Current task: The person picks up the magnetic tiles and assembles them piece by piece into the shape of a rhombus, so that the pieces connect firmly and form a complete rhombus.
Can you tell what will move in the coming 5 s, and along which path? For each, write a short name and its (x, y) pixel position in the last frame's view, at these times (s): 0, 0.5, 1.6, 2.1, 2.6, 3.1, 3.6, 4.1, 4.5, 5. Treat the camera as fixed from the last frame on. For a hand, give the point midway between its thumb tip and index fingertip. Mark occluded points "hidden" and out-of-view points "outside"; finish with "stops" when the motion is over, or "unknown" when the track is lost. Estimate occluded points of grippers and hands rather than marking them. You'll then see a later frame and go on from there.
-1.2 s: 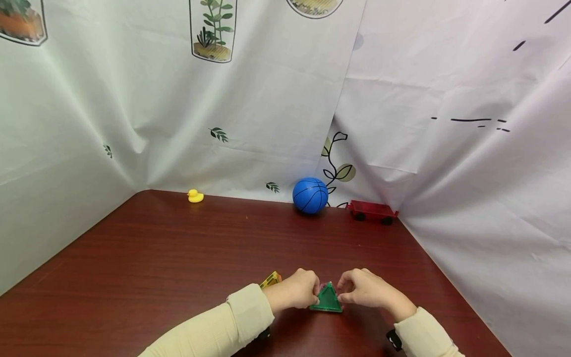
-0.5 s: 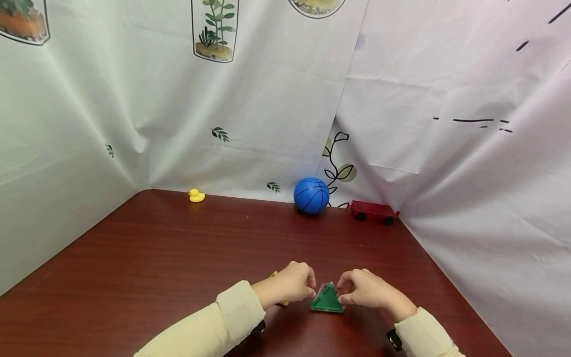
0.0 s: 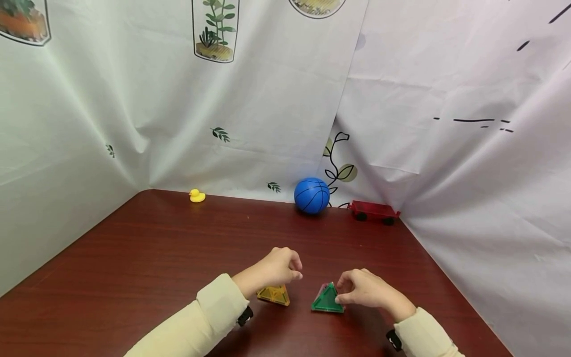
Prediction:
green and pink magnetic tile pyramid: (327, 299) (327, 300) (328, 297) (326, 295) (322, 292) (316, 290) (308, 288) (305, 287) (302, 286) (297, 287)
left hand: (298, 279) (275, 267) (271, 287) (273, 284) (277, 285) stops
right hand: (334, 299) (332, 299) (330, 300) (328, 296) (324, 293) (317, 290) (310, 287) (306, 286) (300, 284) (294, 283)

